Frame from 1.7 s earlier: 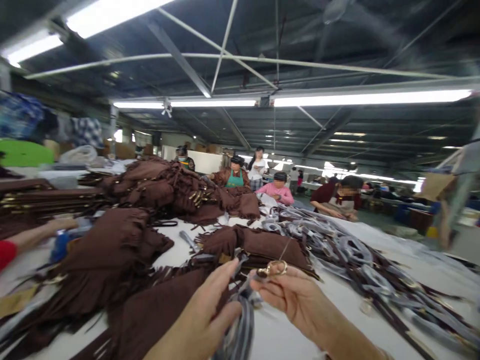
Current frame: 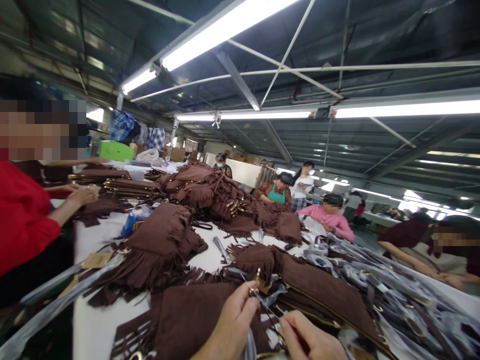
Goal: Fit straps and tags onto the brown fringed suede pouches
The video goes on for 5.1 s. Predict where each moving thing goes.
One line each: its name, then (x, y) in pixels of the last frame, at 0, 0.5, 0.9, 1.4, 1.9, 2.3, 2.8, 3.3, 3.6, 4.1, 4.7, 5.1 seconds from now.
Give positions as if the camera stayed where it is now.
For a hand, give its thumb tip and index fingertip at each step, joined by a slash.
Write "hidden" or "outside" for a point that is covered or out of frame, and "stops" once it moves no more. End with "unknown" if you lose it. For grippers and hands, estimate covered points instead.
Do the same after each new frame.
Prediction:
brown fringed suede pouch: (197, 318) (197, 318) (197, 318) (197, 318) (197, 318) (197, 318) (220, 323) (214, 320) (213, 314) (214, 313) (215, 318) (215, 319)
coiled plastic-wrapped strap: (251, 340) (258, 346) (252, 359) outside outside outside outside outside outside outside outside outside
left hand: (256, 298)/(261, 290) (263, 295)/(274, 299) (274, 291)/(277, 306) (285, 302)/(280, 322) (294, 306)/(285, 320) outside/(257, 333) (201, 301)/(203, 311) (191, 313)/(198, 302) (190, 313)/(196, 314) (178, 353)/(194, 348) (182, 351)/(191, 340) (182, 341)/(187, 354)

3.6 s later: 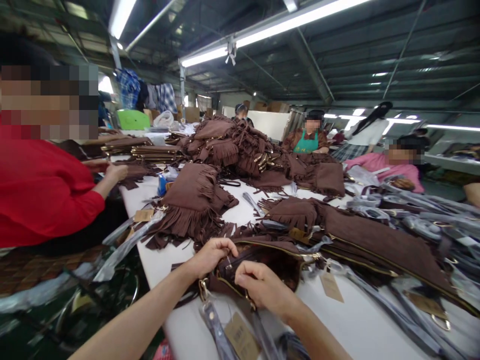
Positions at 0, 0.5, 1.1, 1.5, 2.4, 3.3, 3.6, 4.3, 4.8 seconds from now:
brown fringed suede pouch: (255, 262) (257, 264) (258, 266) (259, 268) (273, 272) (271, 263) (275, 262) (271, 261) (268, 264)
coiled plastic-wrapped strap: (270, 340) (272, 344) (271, 346) (267, 348) (290, 354) (290, 348) (290, 349) (285, 346) (287, 350)
left hand: (230, 257)/(236, 258) (225, 286)/(238, 284) (228, 285)/(235, 278) (226, 278)/(233, 287) (236, 293)/(243, 300) (251, 279)/(255, 290) (250, 280)/(250, 303) (248, 278)/(250, 297) (244, 284)/(246, 301)
right hand: (235, 280)/(242, 286) (242, 273)/(246, 283) (247, 294)/(247, 307) (242, 288)/(243, 301) (255, 288)/(253, 280) (261, 273)/(253, 277) (262, 273)/(253, 275) (257, 273)/(251, 281) (258, 282)/(262, 296)

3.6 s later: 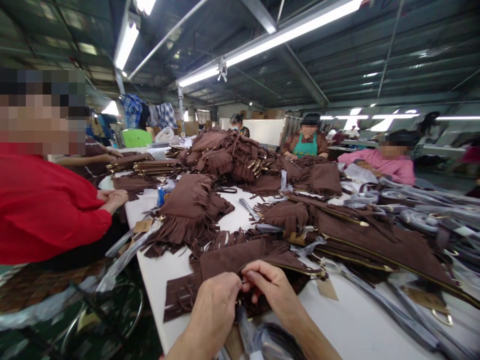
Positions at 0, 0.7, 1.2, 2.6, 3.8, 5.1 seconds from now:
brown fringed suede pouch: (251, 258) (252, 260) (251, 263) (249, 260) (250, 264) (239, 271)
left hand: (238, 280)/(238, 302) (236, 278)/(239, 297) (234, 285)/(236, 302) (234, 284)/(237, 298) (237, 278)/(246, 273) (185, 300)/(197, 294)
right hand: (246, 271)/(241, 275) (245, 274)/(241, 282) (247, 282)/(250, 295) (245, 278)/(244, 290) outside/(279, 357) outside

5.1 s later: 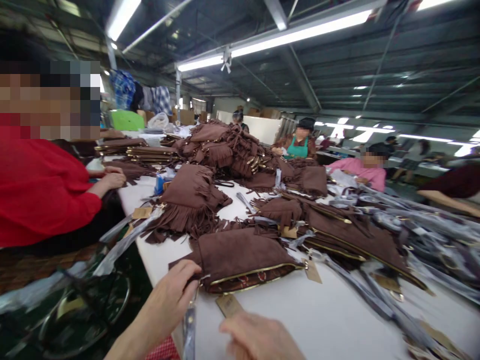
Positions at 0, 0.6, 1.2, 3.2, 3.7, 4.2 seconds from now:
brown fringed suede pouch: (241, 257) (240, 243) (234, 248) (198, 184) stops
brown fringed suede pouch: (334, 222) (334, 222) (334, 222) (323, 214) (323, 206) (265, 284)
left hand: (195, 281)/(204, 276) (195, 255)/(221, 246) (301, 304)/(298, 287) unknown
right hand: (228, 347)/(221, 340) (302, 285)/(299, 281) (300, 290)/(299, 297) (349, 219)/(339, 208) (343, 204)/(336, 202) (295, 297)/(291, 305)

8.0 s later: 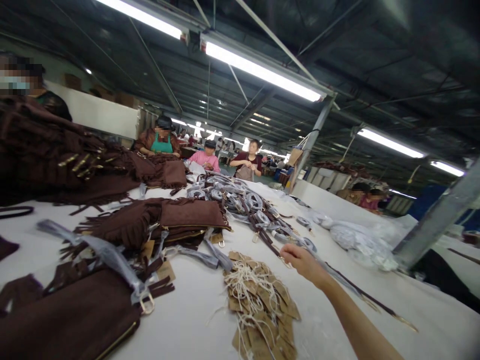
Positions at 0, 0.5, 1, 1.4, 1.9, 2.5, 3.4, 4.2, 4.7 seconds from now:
brown fringed suede pouch: (67, 318) (67, 318) (67, 318) (67, 318) (67, 318) (67, 318) (67, 318) outside outside
coiled plastic-wrapped strap: (259, 220) (233, 238) (158, 292) outside outside outside hidden outside outside

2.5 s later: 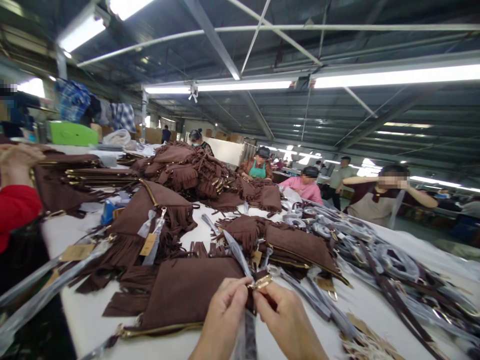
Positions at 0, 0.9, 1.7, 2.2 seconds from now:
brown fringed suede pouch: (191, 290) (191, 290) (200, 292) (196, 281)
coiled plastic-wrapped strap: (247, 335) outside outside outside
left hand: (252, 288)/(258, 286) (270, 260)/(277, 267) (205, 270)/(199, 279) (216, 291)/(220, 285)
right hand: (254, 292)/(256, 310) (268, 295)/(267, 303) (236, 322)/(233, 336) (226, 310)/(231, 324)

